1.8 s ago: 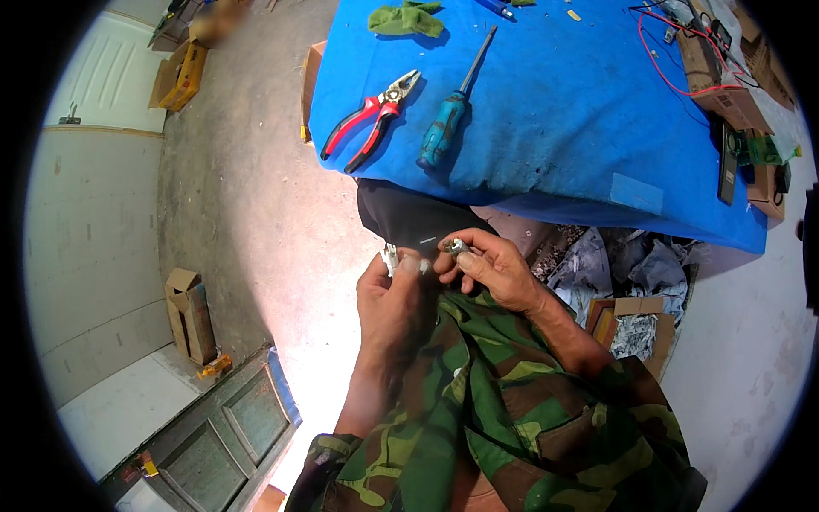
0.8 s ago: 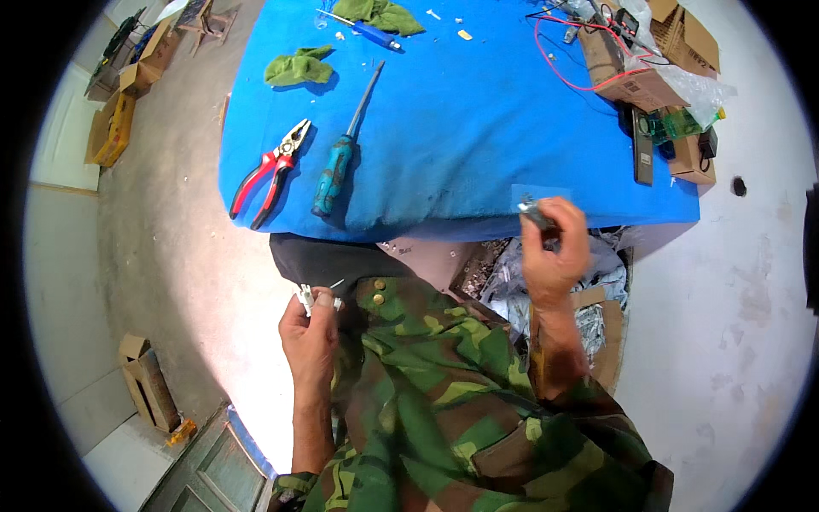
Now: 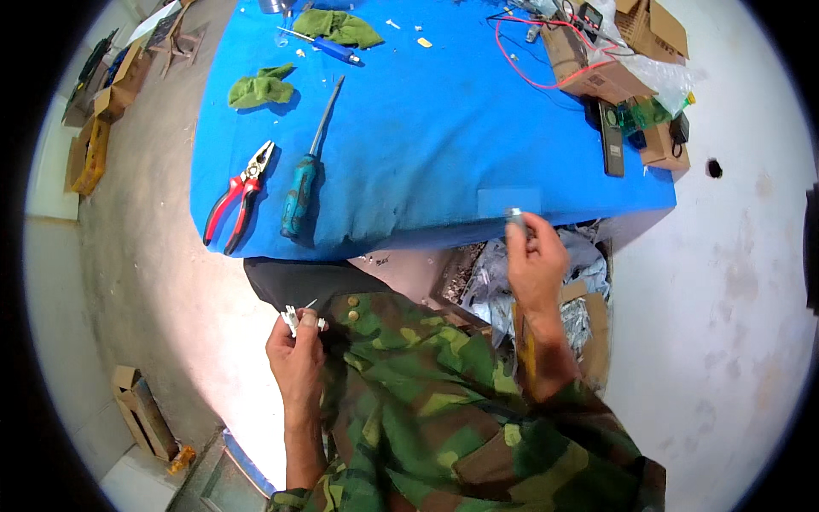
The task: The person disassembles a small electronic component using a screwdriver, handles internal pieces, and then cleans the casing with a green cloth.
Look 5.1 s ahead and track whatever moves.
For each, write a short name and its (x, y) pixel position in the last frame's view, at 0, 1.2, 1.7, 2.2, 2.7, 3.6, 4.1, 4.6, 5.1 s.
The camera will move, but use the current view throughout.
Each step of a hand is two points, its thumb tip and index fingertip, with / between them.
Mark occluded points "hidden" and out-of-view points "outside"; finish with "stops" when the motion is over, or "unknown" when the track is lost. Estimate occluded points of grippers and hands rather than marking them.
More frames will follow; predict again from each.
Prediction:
small cylindrical metal motor: (518, 223) (420, 272) (390, 294) (390, 300) (383, 308) (368, 298) (359, 291) (349, 301) (344, 310)
left hand: (309, 312)/(314, 314) (316, 310)/(324, 315) (300, 313)/(314, 317) (306, 310)/(304, 302) (303, 310)/(303, 313) (487, 329)/(488, 303) (337, 327)/(337, 321) (351, 334)/(339, 320) (336, 330)/(326, 310)
right hand: (512, 228)/(519, 215) (434, 259)/(405, 265) (398, 281)/(376, 290) (398, 286)/(383, 293) (387, 295)/(376, 300) (372, 301)/(359, 293) (368, 286)/(354, 277) (359, 300)/(352, 286) (351, 315)/(346, 299)

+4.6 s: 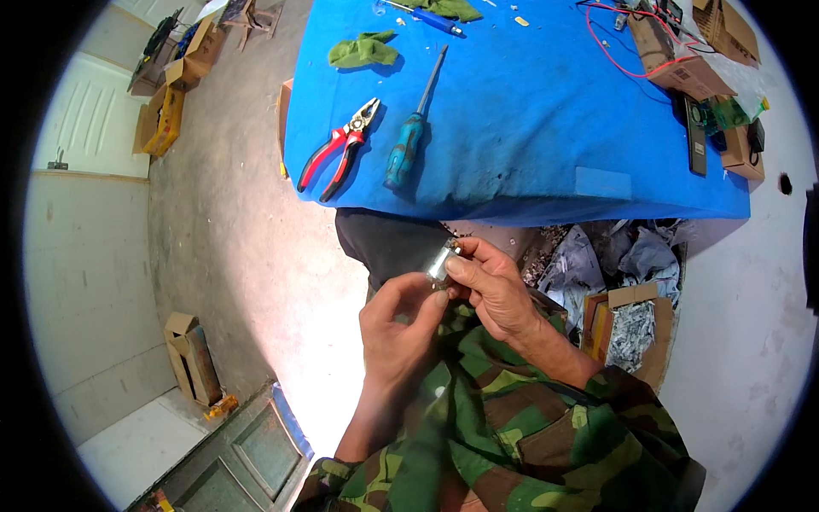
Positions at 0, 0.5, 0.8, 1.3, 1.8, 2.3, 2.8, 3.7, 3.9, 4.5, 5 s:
small cylindrical metal motor: (442, 262) (436, 271) (420, 273) (417, 279) (413, 278) (415, 274) (420, 274) (330, 282) (325, 300) hidden hidden
left hand: (439, 296)/(428, 281) (425, 290)/(416, 270) (417, 290)/(415, 274) (411, 290)/(416, 280) (410, 295)/(403, 280) (412, 293)/(400, 279) (417, 295)/(410, 282) (324, 286)/(331, 288) (321, 294)/(326, 300) (344, 280)/(350, 279) (343, 320)/(348, 319)
right hand: (453, 262)/(445, 249) (442, 276)/(438, 261) (427, 284)/(420, 262) (430, 279)/(422, 265) (427, 271)/(422, 260) (428, 276)/(428, 267) (433, 275)/(435, 272) (481, 241)/(480, 240) (487, 241)/(487, 241) (478, 257)/(473, 245) (476, 258)/(476, 246)

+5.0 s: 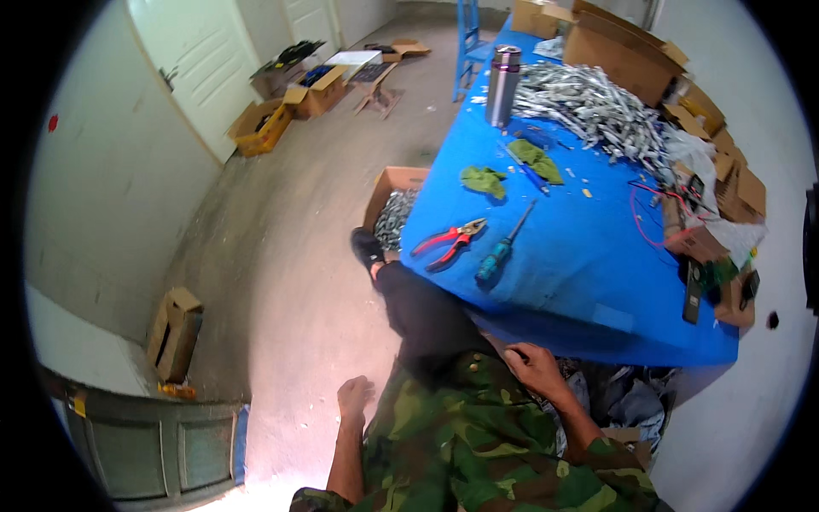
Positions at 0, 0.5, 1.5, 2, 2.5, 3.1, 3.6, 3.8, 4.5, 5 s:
left hand: (361, 378)/(365, 380) (329, 370)/(333, 372) (481, 284)/(481, 270) (492, 269)/(495, 250) (487, 265)/(491, 250) (476, 263)/(474, 241) (479, 264)/(482, 241) (485, 265)/(488, 243) (498, 273)/(496, 246) (497, 280)/(493, 255)
right hand: (506, 355)/(506, 349) (549, 306)/(552, 296) (585, 286)/(592, 283) (582, 285)/(591, 284) (583, 285)/(591, 284) (577, 288)/(585, 283) (581, 290)/(590, 282) (584, 290)/(591, 283) (592, 291)/(597, 285) (598, 207)/(598, 206)

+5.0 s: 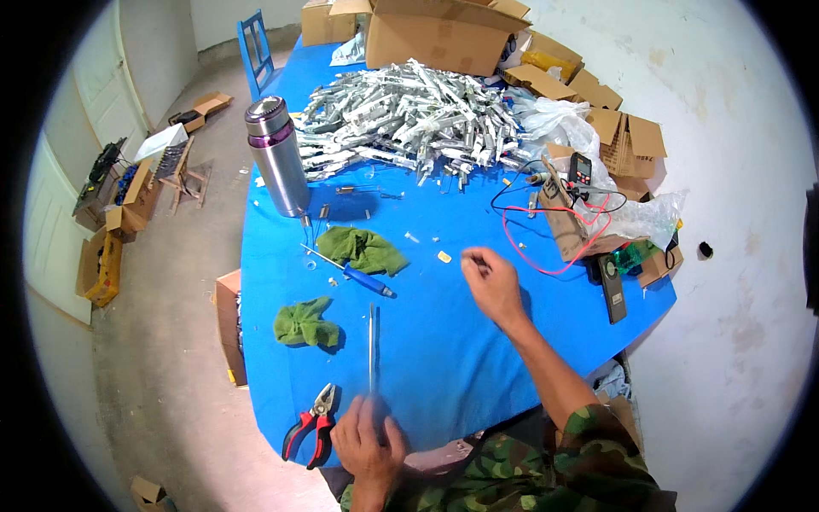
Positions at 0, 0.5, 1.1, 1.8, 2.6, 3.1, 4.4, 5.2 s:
long white electronic component casing: hidden hidden (419, 138) (465, 323) (476, 435) (477, 444) (479, 448) (485, 454)
left hand: (385, 422)/(366, 402) (391, 426)/(371, 404) (390, 427)/(372, 406) (373, 416)/(358, 399) (458, 470)/(459, 453) (456, 476)/(457, 459) (463, 479)/(456, 464) (455, 478)/(442, 473)
right hand: (466, 263)/(465, 257) (420, 162)/(422, 162) (414, 140)/(410, 153) (459, 360)/(456, 362) (456, 477)/(451, 463) (479, 441)/(470, 455) (486, 447)/(477, 442) (488, 463)/(481, 452)

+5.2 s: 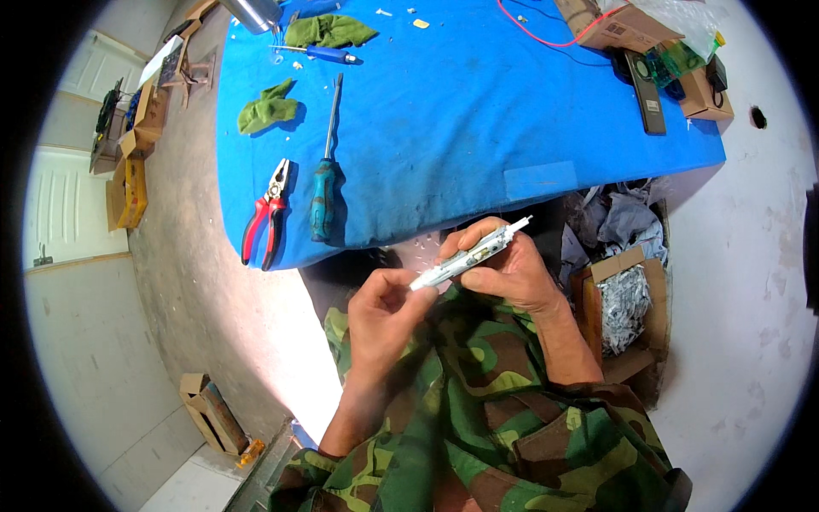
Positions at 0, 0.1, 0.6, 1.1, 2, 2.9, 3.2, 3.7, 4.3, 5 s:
long white electronic component casing: (468, 257) (467, 254) (464, 252) (461, 250) (461, 246) (478, 245) (481, 245) (487, 243) (492, 228) (473, 253)
small white plastic end cap: hidden hidden hidden hidden hidden (416, 273) (416, 271) (421, 266) (409, 255) (439, 268)
left hand: (430, 290)/(418, 282) (431, 291)/(416, 284) (439, 290)/(436, 268) (418, 283)/(407, 265) (415, 278)/(402, 275) (421, 282)/(408, 287) (422, 278)/(411, 287) (428, 274)/(416, 283) (414, 270)/(407, 276) (436, 285)/(432, 281)
right hand: (468, 268)/(459, 249) (464, 265)/(460, 245) (481, 232)/(466, 233) (457, 260)/(460, 231) (454, 256)/(462, 227) (457, 260)/(466, 232) (455, 262)/(467, 235) (461, 251)/(473, 230) (483, 227)/(483, 221) (458, 260)/(459, 249)

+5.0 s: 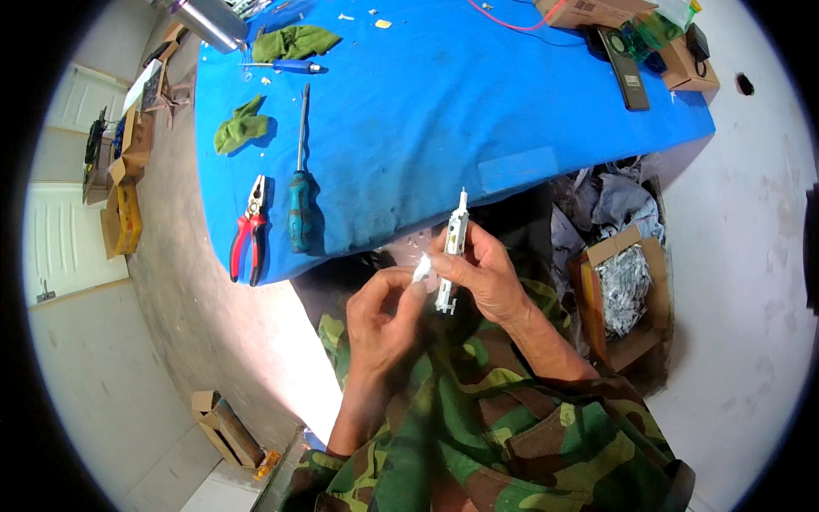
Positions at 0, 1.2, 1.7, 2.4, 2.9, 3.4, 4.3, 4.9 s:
long white electronic component casing: (453, 251) hidden (536, 220) (444, 210) (443, 196) (448, 203) (432, 189) (437, 209)
small crumpled green cloth: (241, 127) (241, 127) (241, 127) (241, 127) (241, 127) (241, 127) (440, 213) (421, 176)
left hand: (420, 286)/(415, 282) (413, 271)/(413, 266) (400, 272)/(400, 266) (317, 252)/(309, 245) (302, 255)/(295, 250) (251, 178)/(234, 169) (420, 237)/(424, 213) (418, 185)/(412, 172)
right hand: (437, 259)/(439, 248) (628, 300)/(620, 305) (522, 228)/(521, 212) (442, 235)/(453, 202) (439, 222)/(456, 196) (454, 235)/(466, 199) (455, 237)/(450, 222) (451, 242)/(443, 225)

